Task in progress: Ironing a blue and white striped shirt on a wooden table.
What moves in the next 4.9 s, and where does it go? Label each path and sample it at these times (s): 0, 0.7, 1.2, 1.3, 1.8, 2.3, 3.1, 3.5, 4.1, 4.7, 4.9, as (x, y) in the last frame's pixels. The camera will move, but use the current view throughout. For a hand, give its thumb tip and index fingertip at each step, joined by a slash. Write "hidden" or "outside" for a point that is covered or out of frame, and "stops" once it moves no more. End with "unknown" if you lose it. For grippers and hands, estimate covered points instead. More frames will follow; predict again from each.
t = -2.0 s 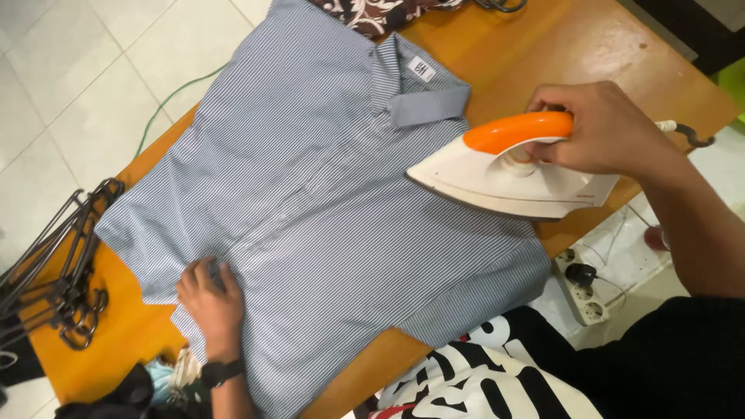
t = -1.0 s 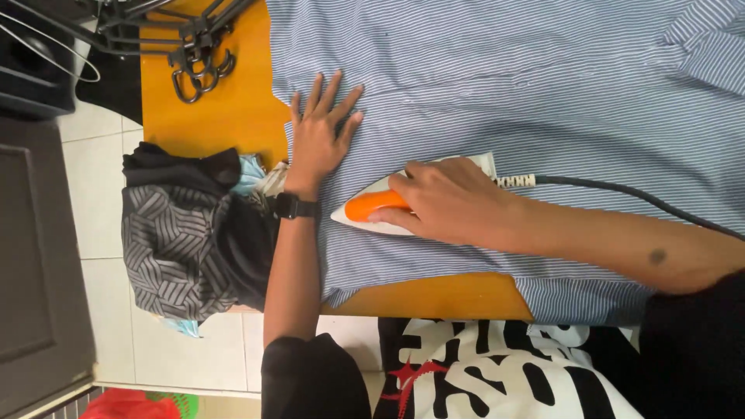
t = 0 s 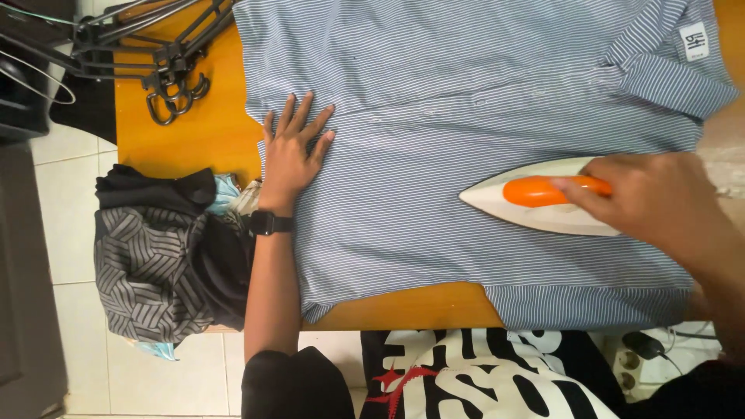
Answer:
white iron with orange handle: (553, 197) (394, 218) (605, 183) (627, 184) (463, 199) (379, 216) (641, 151) (568, 156) (349, 179) (520, 146) (612, 126)
left hand: (333, 134)/(332, 107) (326, 128)/(335, 105) (327, 128)/(330, 104) (327, 129)/(330, 105) (329, 127)/(331, 105) (325, 126)/(330, 103) (326, 130)/(332, 107) (325, 130)/(331, 107) (285, 114)/(289, 91) (295, 120)/(308, 100) (296, 119)/(307, 99)
right hand: (560, 188)/(607, 190) (377, 221)/(415, 205) (631, 155)/(673, 179) (665, 150)/(704, 181) (452, 187)/(495, 195) (355, 208)/(403, 201) (685, 104)/(713, 141) (577, 113)/(621, 140) (320, 156)/(351, 151) (525, 109)/(567, 125) (640, 78)/(679, 104)

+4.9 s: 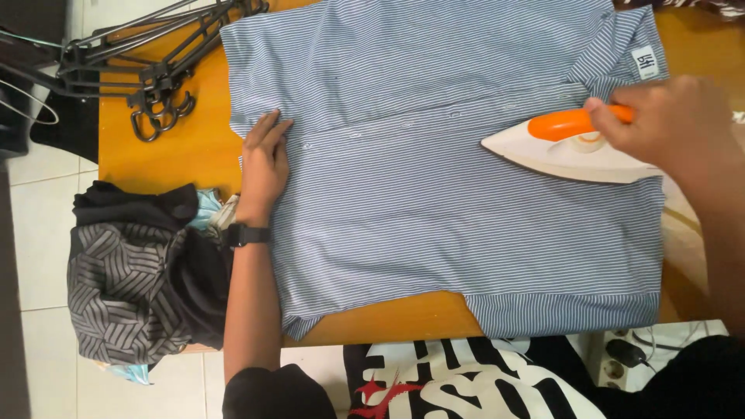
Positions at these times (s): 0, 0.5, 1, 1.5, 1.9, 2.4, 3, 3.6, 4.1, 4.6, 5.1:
white iron with orange handle: (576, 143) (518, 161) (472, 173) (470, 173) (469, 173) (467, 171) (467, 172) (468, 173) (444, 180) (331, 201) (489, 177)
left hand: (279, 139)/(290, 120) (281, 139)/(291, 120) (308, 144)/(291, 123) (305, 144)/(290, 127) (306, 144)/(288, 121) (306, 143)/(289, 128) (307, 144)/(290, 120) (307, 143)/(291, 130) (308, 145)/(292, 130) (278, 136)/(288, 130) (281, 137)/(289, 127)
right hand: (598, 100)/(633, 123) (518, 127)/(535, 128) (451, 146)/(486, 150) (454, 149)/(490, 150) (456, 147)/(487, 150) (454, 148)/(487, 148) (452, 146)/(487, 147) (457, 148)/(489, 150) (430, 159)/(456, 152) (313, 177)/(339, 179) (493, 138)/(530, 158)

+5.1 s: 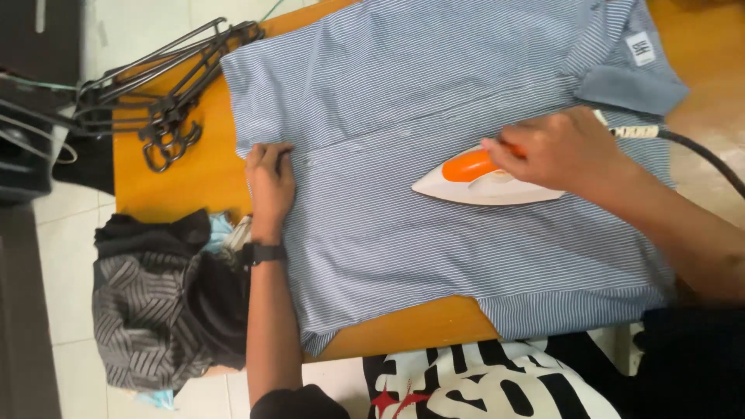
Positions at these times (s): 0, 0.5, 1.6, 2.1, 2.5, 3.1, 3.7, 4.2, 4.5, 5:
white iron with orange handle: (491, 177) (572, 154) (465, 198) (598, 154) (449, 216) (394, 269) (633, 186) (448, 237) (353, 259) (432, 229)
left hand: (284, 156)/(291, 146) (285, 160)/(295, 148) (283, 160)/(291, 148) (288, 162)/(292, 150) (286, 166)/(289, 152) (287, 163)/(290, 148) (292, 163)/(297, 147) (288, 166)/(292, 151) (281, 165)/(290, 152) (301, 158)/(282, 131)
right hand: (491, 138)/(531, 154) (592, 105)/(624, 133) (460, 171)/(494, 177) (593, 149)/(644, 137) (448, 224)/(449, 192) (389, 297)/(390, 259) (648, 205)/(640, 166) (444, 252)/(455, 224) (333, 272)/(337, 237) (417, 234)/(425, 210)

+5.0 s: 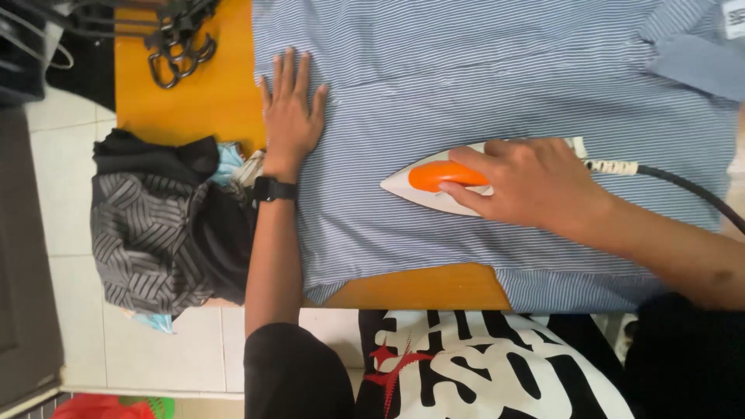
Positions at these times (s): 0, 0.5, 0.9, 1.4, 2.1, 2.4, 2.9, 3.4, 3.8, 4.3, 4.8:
white iron with orange handle: (463, 180) (656, 145) (548, 157) (388, 201) (613, 170) (629, 155) (480, 151) (384, 165) (518, 129) (664, 106) (514, 123)
right hand: (446, 184)/(459, 160) (672, 111)/(731, 135) (533, 143)/(583, 143) (364, 221)/(394, 182) (606, 171)/(665, 158) (631, 133)/(691, 134) (458, 142)/(491, 120) (352, 163)/(390, 138) (496, 116)/(562, 105) (665, 77)/outside (495, 107)/(545, 105)

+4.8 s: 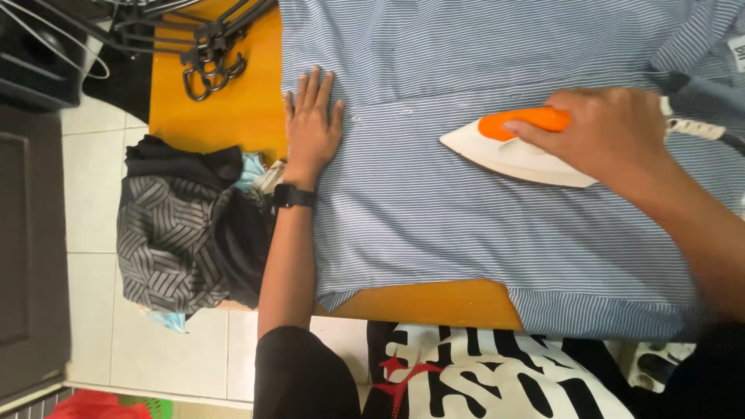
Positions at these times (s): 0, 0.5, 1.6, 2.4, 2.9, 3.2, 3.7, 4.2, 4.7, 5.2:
white iron with orange handle: (530, 143) (392, 178) (544, 165) (536, 165) (576, 167) (675, 153) (465, 181) (423, 181) (680, 154) (551, 162)
right hand: (512, 128)/(560, 128) (358, 178)/(405, 157) (523, 155)/(566, 160) (512, 152)/(557, 140) (543, 157)/(596, 180) (657, 141)/(707, 163) (432, 173)/(459, 166) (395, 174)/(403, 160) (684, 136)/(680, 127) (538, 148)/(542, 139)

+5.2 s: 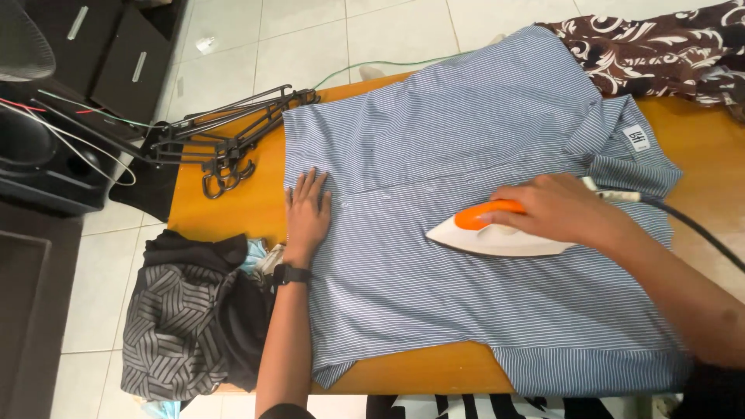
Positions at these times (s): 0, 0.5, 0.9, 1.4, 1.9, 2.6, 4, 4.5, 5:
white iron with orange handle: (503, 228) (386, 251) (491, 236) (587, 218) (442, 234) (566, 229) (398, 271) (525, 239) (613, 235)
blue and white striped shirt: (480, 194) (480, 194) (480, 194) (480, 194) (422, 201) (454, 215) (467, 210) stops
left hand: (329, 193)/(325, 173) (326, 195)/(326, 176) (326, 195)/(327, 176) (328, 194)/(327, 174) (328, 194)/(327, 176) (323, 196)/(313, 176) (324, 163)/(319, 161) stops
right hand: (488, 217)/(493, 210) (364, 242)/(391, 233) (478, 224)/(503, 222) (583, 196)/(621, 213) (421, 228)/(448, 219) (552, 220)/(599, 221) (376, 277)/(389, 252) (502, 243)/(540, 221) (603, 241)/(666, 226)

